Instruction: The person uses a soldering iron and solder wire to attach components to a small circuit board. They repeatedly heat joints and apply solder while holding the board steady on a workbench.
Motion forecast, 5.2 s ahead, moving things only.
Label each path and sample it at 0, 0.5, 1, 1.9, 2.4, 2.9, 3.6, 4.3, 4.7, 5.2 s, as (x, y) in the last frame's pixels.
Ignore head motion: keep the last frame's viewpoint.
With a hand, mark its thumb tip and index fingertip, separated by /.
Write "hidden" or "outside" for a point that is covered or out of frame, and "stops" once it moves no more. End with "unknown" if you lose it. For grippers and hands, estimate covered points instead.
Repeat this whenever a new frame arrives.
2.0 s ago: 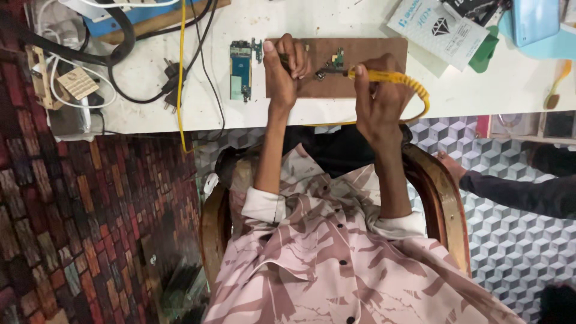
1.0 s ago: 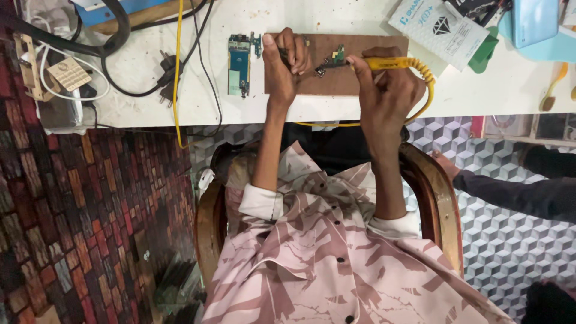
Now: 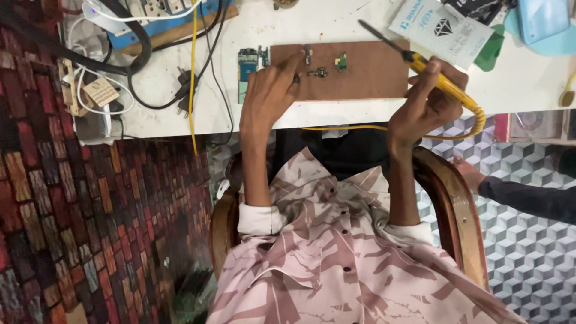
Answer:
yellow soldering iron: (423, 66) (439, 80) (443, 99) (444, 69) (404, 34) (405, 44) (405, 44) (424, 30) (424, 34) (411, 37)
black and green screwdriver: (295, 79) (311, 84) (318, 89) (196, 53) hidden hidden hidden hidden (314, 69) hidden
small dark circuit board with metal connector: (318, 73) (319, 71) (317, 67) (315, 60) (315, 60) (315, 74) (320, 71) (321, 70) (327, 68) (313, 72)
left hand: (298, 79)/(300, 44) (305, 80)/(317, 65) (302, 84)/(312, 73) (204, 82)/outside (282, 96)/(280, 72) (294, 84)/(300, 54) (306, 78)/(322, 53) (322, 77)/(320, 60) (330, 76)/(320, 60) (298, 77)/(317, 46)
right hand: (436, 66)/(431, 64) (455, 80)/(446, 83) (452, 109)/(457, 101) (444, 77)/(450, 68) (409, 44)/(414, 30) (414, 50)/(416, 38) (415, 53)/(416, 43) (430, 44)/(430, 34) (432, 45)/(428, 35) (424, 42)/(420, 31)

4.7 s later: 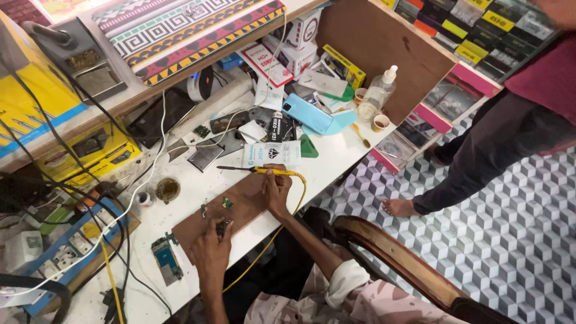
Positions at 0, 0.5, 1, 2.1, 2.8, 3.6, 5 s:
yellow soldering iron: (263, 170) (257, 176) (251, 180) (249, 179) (249, 168) (252, 176) (256, 194)
black and green screwdriver: (220, 229) hidden hidden hidden hidden (161, 258) (176, 256)
small dark circuit board with metal connector: (226, 222) (220, 230) (222, 232) (220, 229) (211, 230) stops
left hand: (232, 225)/(221, 221) (215, 240)/(213, 216) (213, 246)/(213, 221) (217, 239)/(214, 223) (209, 242)/(200, 224) (137, 265)/(150, 246) (159, 261)/(179, 253)
right hand: (270, 171)/(266, 169) (264, 173)/(259, 170) (256, 177)/(253, 174) (256, 176)/(253, 173) (258, 174)/(255, 172) (256, 176)/(254, 172) (269, 189)/(263, 188)

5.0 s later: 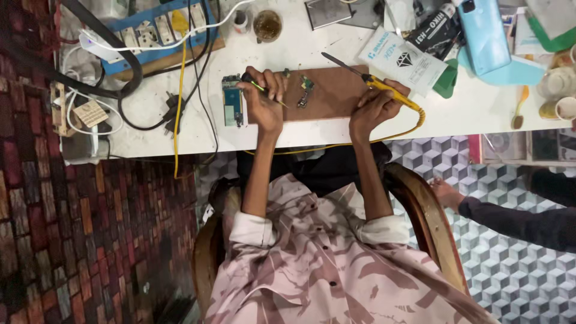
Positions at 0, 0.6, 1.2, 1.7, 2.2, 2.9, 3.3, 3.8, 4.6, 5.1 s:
yellow soldering iron: (374, 83) (377, 81) (375, 90) (375, 88) (377, 90) (379, 92) (374, 96) (371, 99) (370, 98) (366, 95)
black and green screwdriver: (260, 87) (294, 104) (263, 93) (284, 97) (284, 103) (285, 111) (265, 89) (267, 91) (275, 88) (280, 82)
left hand: (243, 81)/(264, 86) (310, 107)/(295, 94) (253, 89)/(272, 92) (305, 102)/(286, 95) (286, 112)/(295, 91) (289, 109)/(288, 88) (249, 91)/(273, 91) (252, 89)/(274, 88) (266, 90)/(286, 86) (273, 90)/(290, 90)
right hand: (396, 89)/(386, 80) (403, 94)/(392, 84) (407, 90)/(392, 90) (404, 89)/(389, 89) (405, 90)/(391, 89) (408, 91)/(393, 91) (404, 93)/(388, 95) (400, 94)/(385, 98) (402, 90)/(386, 92) (392, 90)/(378, 95)

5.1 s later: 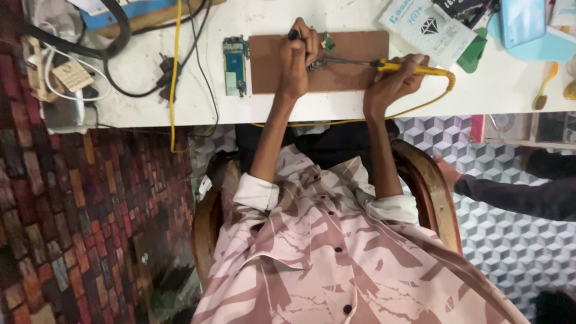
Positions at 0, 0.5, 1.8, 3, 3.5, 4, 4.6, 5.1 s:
black and green screwdriver: (298, 40) (296, 43) (301, 42) (298, 40) (289, 40) (286, 46) (296, 47) (297, 50)
left hand: (291, 49)/(306, 52) (291, 46)/(303, 51) (298, 29)/(305, 42) (297, 35)/(310, 29) (284, 38)/(302, 31) (280, 40)/(296, 49) (296, 43)/(307, 51) (298, 41)/(304, 57)

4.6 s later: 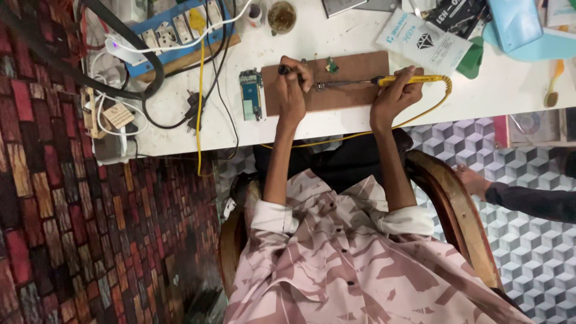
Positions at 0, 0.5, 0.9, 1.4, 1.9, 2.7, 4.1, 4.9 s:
yellow soldering iron: (386, 81) (387, 81) (386, 86) (382, 85) (374, 85) (404, 76) (400, 76) (398, 78)
right hand: (412, 70)/(396, 81) (415, 70)/(399, 79) (412, 74)/(396, 84) (403, 74)/(391, 85) (386, 73)/(380, 86) (428, 67)/(427, 66) (429, 68)/(416, 71) (422, 75)/(415, 71)

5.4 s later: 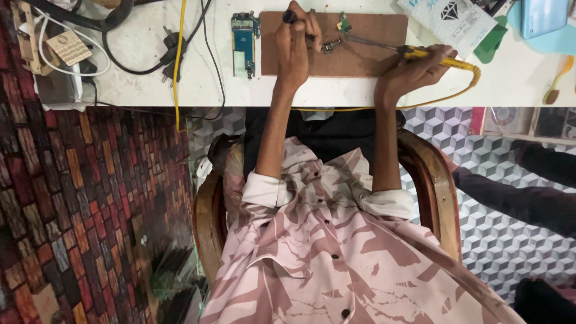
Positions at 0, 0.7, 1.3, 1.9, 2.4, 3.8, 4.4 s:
yellow soldering iron: (413, 53) (413, 52) (416, 56) (413, 54) (411, 58) (411, 60) (412, 67)
black and green screwdriver: (296, 24) (281, 20) (300, 20) (305, 19) (303, 19) (315, 18) (311, 21)
left hand: (297, 22)/(309, 33) (274, 17)/(296, 17) (295, 21)/(314, 20) (299, 20)/(318, 24) (298, 17)/(315, 25) (308, 12)/(325, 23) (300, 10)/(318, 19)

